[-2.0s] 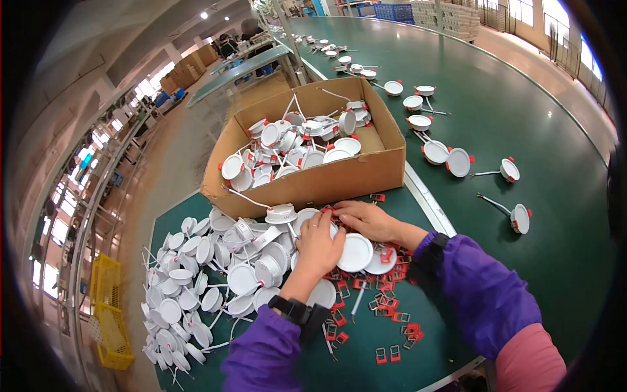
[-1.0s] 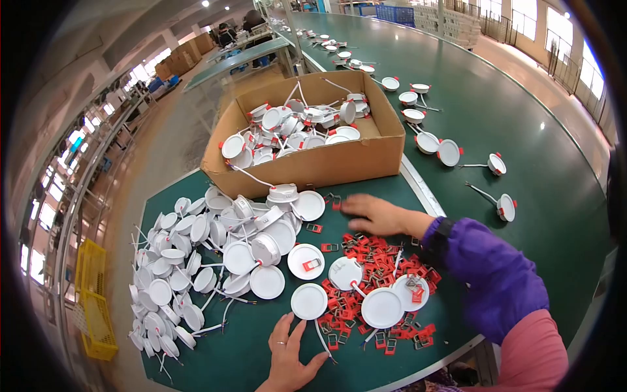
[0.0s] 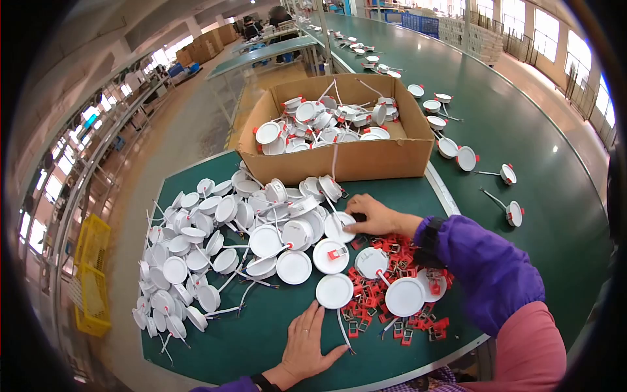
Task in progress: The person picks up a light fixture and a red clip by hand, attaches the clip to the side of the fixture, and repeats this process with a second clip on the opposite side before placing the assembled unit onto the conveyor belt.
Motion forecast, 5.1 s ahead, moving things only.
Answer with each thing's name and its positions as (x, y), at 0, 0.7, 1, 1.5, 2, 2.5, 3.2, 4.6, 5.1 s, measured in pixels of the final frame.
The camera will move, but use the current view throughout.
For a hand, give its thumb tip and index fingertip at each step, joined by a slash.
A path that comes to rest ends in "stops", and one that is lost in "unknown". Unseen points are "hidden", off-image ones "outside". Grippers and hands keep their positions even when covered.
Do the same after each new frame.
white round light fixture with cable: (330, 188) (351, 193) stops
white round light fixture with cable: (340, 226) (342, 252) stops
right hand: (347, 231)/(345, 217) (436, 230)/(427, 221) (423, 261)/(414, 249) (445, 247)/(434, 237) (447, 244)/(435, 246) (445, 243)/(432, 247) (451, 237)/(433, 242) (464, 231)/(445, 235) unknown

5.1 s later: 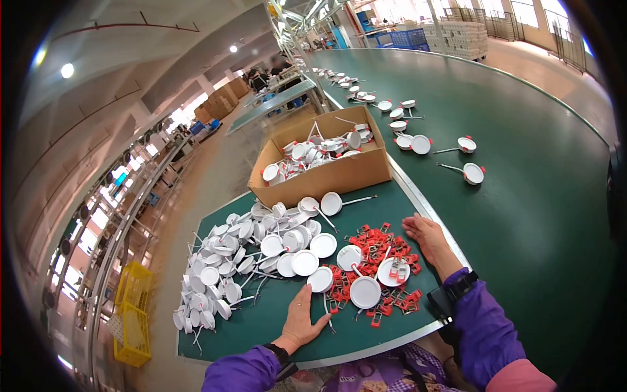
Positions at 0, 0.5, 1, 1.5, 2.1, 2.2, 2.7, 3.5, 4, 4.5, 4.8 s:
heap of white round light fixtures: (238, 255) (238, 255) (238, 255) (238, 255) (238, 255) (238, 255) (245, 261) (249, 270) (249, 261) (248, 266) (251, 259)

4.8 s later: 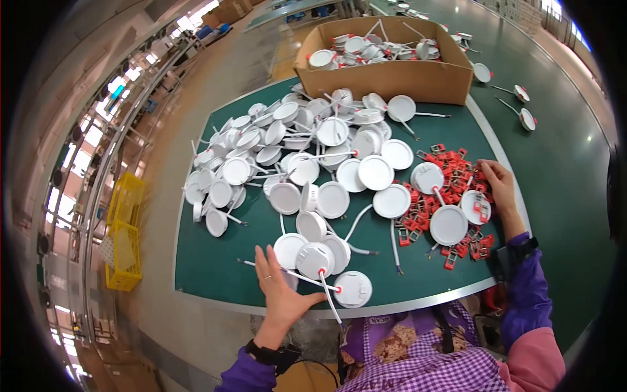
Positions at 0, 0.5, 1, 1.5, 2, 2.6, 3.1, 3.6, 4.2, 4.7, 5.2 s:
heap of white round light fixtures: (289, 162) (308, 163) (298, 155) (310, 168) (311, 174) (334, 189) (328, 195) (340, 198) stops
white round light fixture with cable: hidden hidden hidden hidden (215, 139) (215, 139) (215, 139) (215, 139) (215, 139) (224, 137) (300, 139)
white round light fixture with cable: hidden hidden hidden hidden hidden (197, 155) (197, 155) (197, 155) (202, 163) (214, 147) (361, 169)
left hand: (324, 295)/(266, 247) (384, 235)/(352, 181) (265, 151)/(248, 139) (236, 116)/(227, 116) (268, 134)/(263, 131) (319, 153)/(305, 144) (198, 157)/(197, 157) (224, 156)/(224, 154) (200, 144)/(197, 150) (204, 139)/(212, 144) (276, 113)/(282, 106)
right hand: (484, 165)/(477, 163) (486, 165)/(480, 161) (484, 168)/(479, 165) (489, 175)/(485, 173) (487, 174)/(482, 171) (484, 172)/(479, 169) (487, 175)/(483, 172) (490, 178)/(487, 175) (487, 178)/(483, 176) (483, 176)/(479, 174) (481, 176)/(478, 173)

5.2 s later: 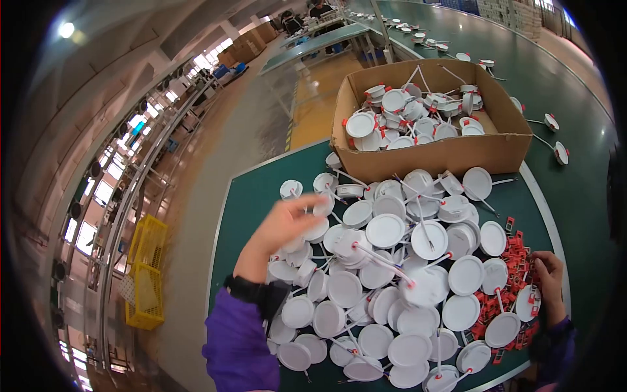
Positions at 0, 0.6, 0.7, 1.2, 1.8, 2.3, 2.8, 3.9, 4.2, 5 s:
heap of white round light fixtures: (387, 274) (387, 274) (387, 274) (387, 274) (387, 274) (387, 274) (387, 274) (364, 265) (386, 283) (397, 300)
white round light fixture with cable: (424, 286) (463, 311) stops
left hand: (321, 219)/(325, 203) (338, 187)/(328, 179) (335, 194)/(330, 189) (330, 207)/(331, 202) (325, 169)/(317, 155) (343, 170)/(342, 148) (371, 200)/(335, 158) (250, 291)/(246, 281) (301, 337)/(278, 319) (529, 327)/(532, 294)
right hand: (536, 261)/(533, 257) (536, 264)/(533, 259) (536, 263)/(533, 258) (535, 262)/(531, 257) (534, 264)/(531, 261) (533, 264)/(532, 257) (534, 261)/(531, 256) (534, 260)/(531, 254) (536, 259)/(532, 253) (549, 279)/(544, 270)

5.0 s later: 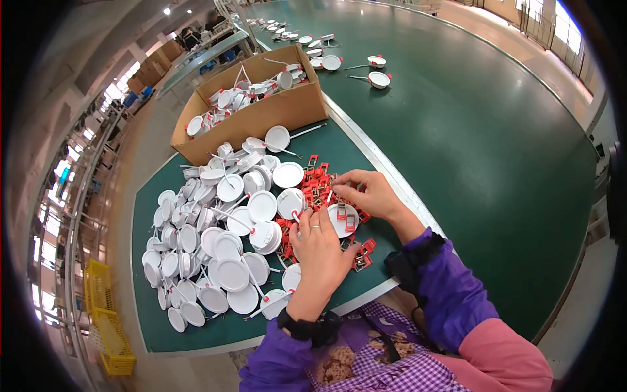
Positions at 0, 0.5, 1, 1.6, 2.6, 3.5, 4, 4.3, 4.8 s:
white round light fixture with cable: (342, 220) (342, 219) (265, 187) (270, 240) (325, 277) (329, 277) (328, 281) (325, 285) (302, 297)
red spring clip: hidden hidden hidden (333, 207) (346, 258) (346, 261) (345, 262) (339, 264) (291, 273)
left hand: (354, 246)/(324, 209) (351, 234)/(328, 193) (264, 197)/(259, 170) (263, 250)/(267, 232) (327, 287)/(320, 268) (340, 284)/(325, 270) (338, 290)/(326, 275) (336, 296)/(325, 279) (312, 303)/(291, 270)
right hand: (337, 190)/(338, 186) (342, 211)/(339, 197) (333, 196)/(334, 197) (334, 201)/(327, 196) (355, 260)/(354, 255) (355, 275)/(356, 266) (353, 275)/(351, 260) (349, 277)/(341, 256) (381, 234)/(380, 230)

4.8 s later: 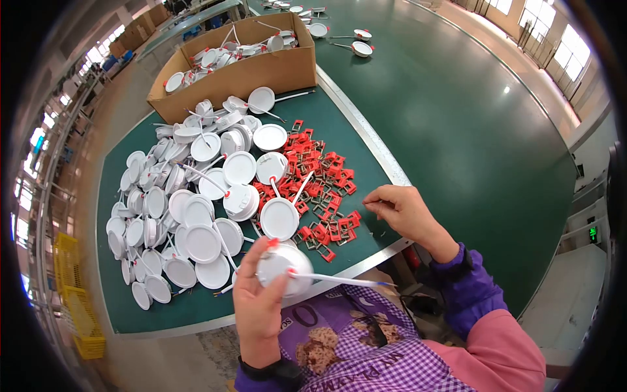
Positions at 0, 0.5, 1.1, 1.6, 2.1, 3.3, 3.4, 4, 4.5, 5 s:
white round light fixture with cable: (284, 270) (291, 252) (295, 248) (305, 248) (334, 228) (346, 232) (341, 236) (411, 124) (420, 80) (420, 80)
white round light fixture with cable: (279, 218) (279, 218) (279, 218) (279, 218) (279, 218) (279, 218) (279, 218) (284, 217) (260, 213) (320, 236)
red spring clip: (272, 242) hidden hidden hidden (308, 251) (315, 256) (311, 259) (382, 147) (415, 87) (415, 87)
red spring clip: (353, 220) (342, 225) (348, 228) (342, 218) (351, 214) (357, 214) (355, 216) (421, 125) (425, 72) (425, 72)
left hand: (296, 278)/(271, 239) (275, 252)/(275, 230) (295, 250)/(286, 226) (305, 247)/(293, 232) (328, 241)/(310, 230) (332, 252)/(319, 232) (330, 255)/(315, 234) (309, 232)/(287, 191) (281, 218)/(249, 182) (322, 239)/(308, 220)
right hand: (370, 206)/(368, 202) (347, 242)/(343, 231) (346, 237)/(356, 227) (348, 226)/(354, 218) (349, 226)/(348, 217) (351, 237)/(350, 211) (350, 242)/(347, 212) (421, 147)/(418, 143) (357, 235)/(359, 230) (360, 222)/(356, 211)

